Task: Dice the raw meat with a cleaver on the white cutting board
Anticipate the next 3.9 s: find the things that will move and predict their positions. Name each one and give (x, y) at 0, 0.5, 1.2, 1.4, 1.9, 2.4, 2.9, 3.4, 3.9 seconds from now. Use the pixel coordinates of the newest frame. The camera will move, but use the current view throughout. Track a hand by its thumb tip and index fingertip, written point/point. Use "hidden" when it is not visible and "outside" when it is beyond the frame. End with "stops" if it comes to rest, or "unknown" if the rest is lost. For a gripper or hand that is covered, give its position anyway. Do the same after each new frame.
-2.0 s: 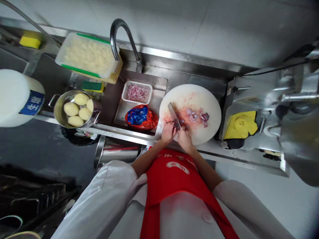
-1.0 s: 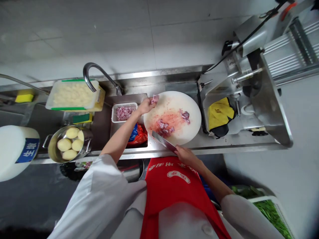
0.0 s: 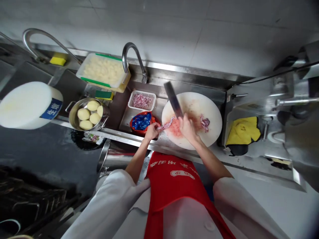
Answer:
steel cleaver: (173, 100) (167, 115) (186, 123) (192, 125) (193, 127) (192, 125) (189, 113) (181, 103) (184, 124)
small piece of raw meat: (166, 125) (164, 126) (173, 126) (179, 116) (180, 120) (172, 121) (171, 128) (169, 128) (162, 125)
left hand: (163, 129)/(160, 128) (162, 128)/(160, 128) (170, 124)/(165, 124) (179, 122)/(176, 116) (176, 121)/(178, 116) (172, 124)/(173, 122) (169, 131)/(165, 132) (168, 132)/(165, 133) (165, 126)/(164, 125)
right hand: (181, 122)/(183, 119) (175, 127)/(177, 125) unknown

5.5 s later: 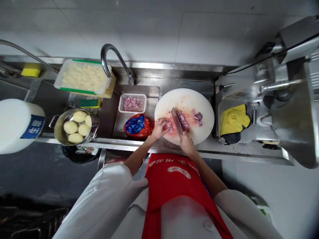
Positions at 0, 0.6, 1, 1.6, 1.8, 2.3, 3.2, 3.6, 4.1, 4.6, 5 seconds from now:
steel cleaver: (177, 122) (178, 108) (165, 117) (173, 118) (173, 120) (169, 115) (194, 112) (186, 127) (186, 127) (171, 119) (166, 114)
small piece of raw meat: (169, 124) (167, 126) (167, 130) (168, 127) (168, 126) (170, 127) (180, 121) (166, 126) (170, 125) (168, 128) (164, 126)
left hand: (170, 128)/(169, 124) (148, 127)/(149, 128) (165, 127)/(166, 127) (169, 127)/(170, 125) (169, 125)/(170, 123) (169, 128)/(170, 125) (172, 126)/(178, 121) (164, 127)/(165, 126) (167, 126)/(167, 126) (171, 127)/(172, 128) (160, 126)/(161, 126)
right hand: (181, 139)/(182, 131) (172, 129)/(177, 128) (171, 132)/(172, 131) (177, 131)/(179, 131) (177, 133)/(179, 132) (170, 131)/(172, 130) (195, 126)/(195, 125) (191, 141)/(191, 142) (192, 140)/(193, 141) (175, 134)/(176, 133) (171, 131)/(173, 130)

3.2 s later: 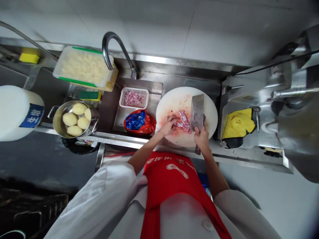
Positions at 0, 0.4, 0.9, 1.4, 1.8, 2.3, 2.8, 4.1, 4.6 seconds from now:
steel cleaver: (197, 113) (188, 127) (188, 128) (172, 118) (168, 113) (178, 106) hidden (192, 128) (192, 127)
small piece of raw meat: (181, 121) (167, 125) (171, 124) (169, 127) (165, 126) hidden hidden hidden hidden
pile of diced raw meat: (185, 121) (185, 121) (185, 121) (185, 121) (185, 121) (185, 121) (192, 126) hidden hidden
left hand: (174, 125)/(179, 120) (165, 126)/(166, 125) (168, 125)/(167, 125) (172, 127)/(173, 128) (161, 125)/(162, 125) (172, 131)/(172, 127) (193, 133)/(193, 123) unknown
right hand: (197, 127)/(197, 126) (192, 142)/(191, 143) (193, 142)/(193, 142) (176, 134)/(177, 133) (172, 131)/(174, 130) (181, 120)/(181, 119) unknown

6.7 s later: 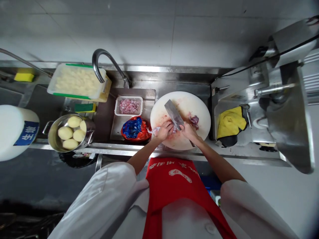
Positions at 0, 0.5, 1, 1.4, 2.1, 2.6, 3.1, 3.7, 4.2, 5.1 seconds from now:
steel cleaver: (174, 115) (171, 109) (173, 109) (173, 108) (192, 124) (176, 101) (180, 121) (184, 120) (169, 118) (184, 115)
long piece of raw meat: (167, 129) (167, 129) (155, 129) (143, 130) (170, 120) (164, 126) (156, 117) (159, 124) (160, 123) (171, 121)
right hand: (180, 126)/(181, 126) (177, 120)/(178, 121) (179, 122)/(180, 121) (180, 122)/(181, 121) (195, 134)/(195, 133) (182, 121)/(184, 119) (186, 132)/(187, 132) (189, 135)/(190, 135) (174, 133)/(175, 128) (189, 130)/(191, 130)

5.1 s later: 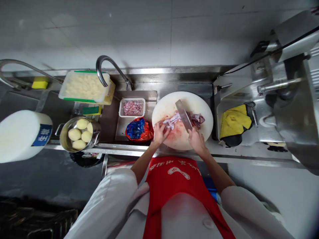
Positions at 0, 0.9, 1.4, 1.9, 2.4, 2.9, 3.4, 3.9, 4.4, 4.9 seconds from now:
steel cleaver: (184, 116) (186, 116) (198, 132) (194, 125) (194, 124) (192, 123) (190, 120) (173, 115) (179, 125) (165, 118)
long piece of raw meat: (171, 121) (171, 123) (169, 120) (171, 118) (168, 125) (170, 126) (171, 124) (170, 125) (169, 127) (168, 129)
left hand: (168, 129)/(167, 125) (162, 137)/(165, 138) (167, 119)/(171, 122) (170, 126)/(168, 122) (173, 125)/(169, 123) (172, 126)/(169, 122) (171, 121)/(171, 119) (169, 129)/(170, 126) (169, 129)/(170, 126) (168, 130)/(169, 129)
right hand: (189, 130)/(191, 130) (191, 129)/(193, 128) (202, 147)/(203, 148) (199, 136)/(200, 136) (198, 137)/(200, 137) (197, 136)/(199, 134) (197, 133)/(199, 131) (182, 126)/(184, 125) (187, 135)/(188, 133) (174, 129)/(176, 128)

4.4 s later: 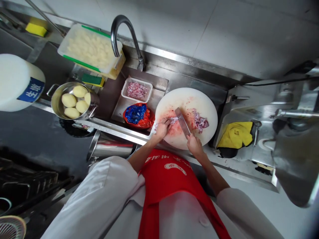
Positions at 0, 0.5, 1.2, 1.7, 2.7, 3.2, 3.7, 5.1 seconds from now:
steel cleaver: (182, 123) (171, 112) (208, 142) (214, 145) (189, 138) (192, 140) (187, 131) (186, 103)
long piece of raw meat: (170, 121) (169, 123) (164, 124) (164, 124) (167, 126) (166, 126) (168, 126) (171, 121)
left hand: (172, 124)/(173, 121) (170, 125)/(171, 124) (182, 127)/(184, 128) (203, 121)/(202, 122) (180, 121)/(176, 120) (162, 95)/(162, 98) (164, 126)/(164, 124) (165, 128)/(166, 127)
right hand: (187, 135)/(189, 133) (177, 125)/(178, 125) (207, 156)/(208, 157) (212, 160)/(210, 160) (194, 153)/(193, 154) (193, 154)/(193, 156) (190, 144)/(190, 146) (183, 125)/(184, 126)

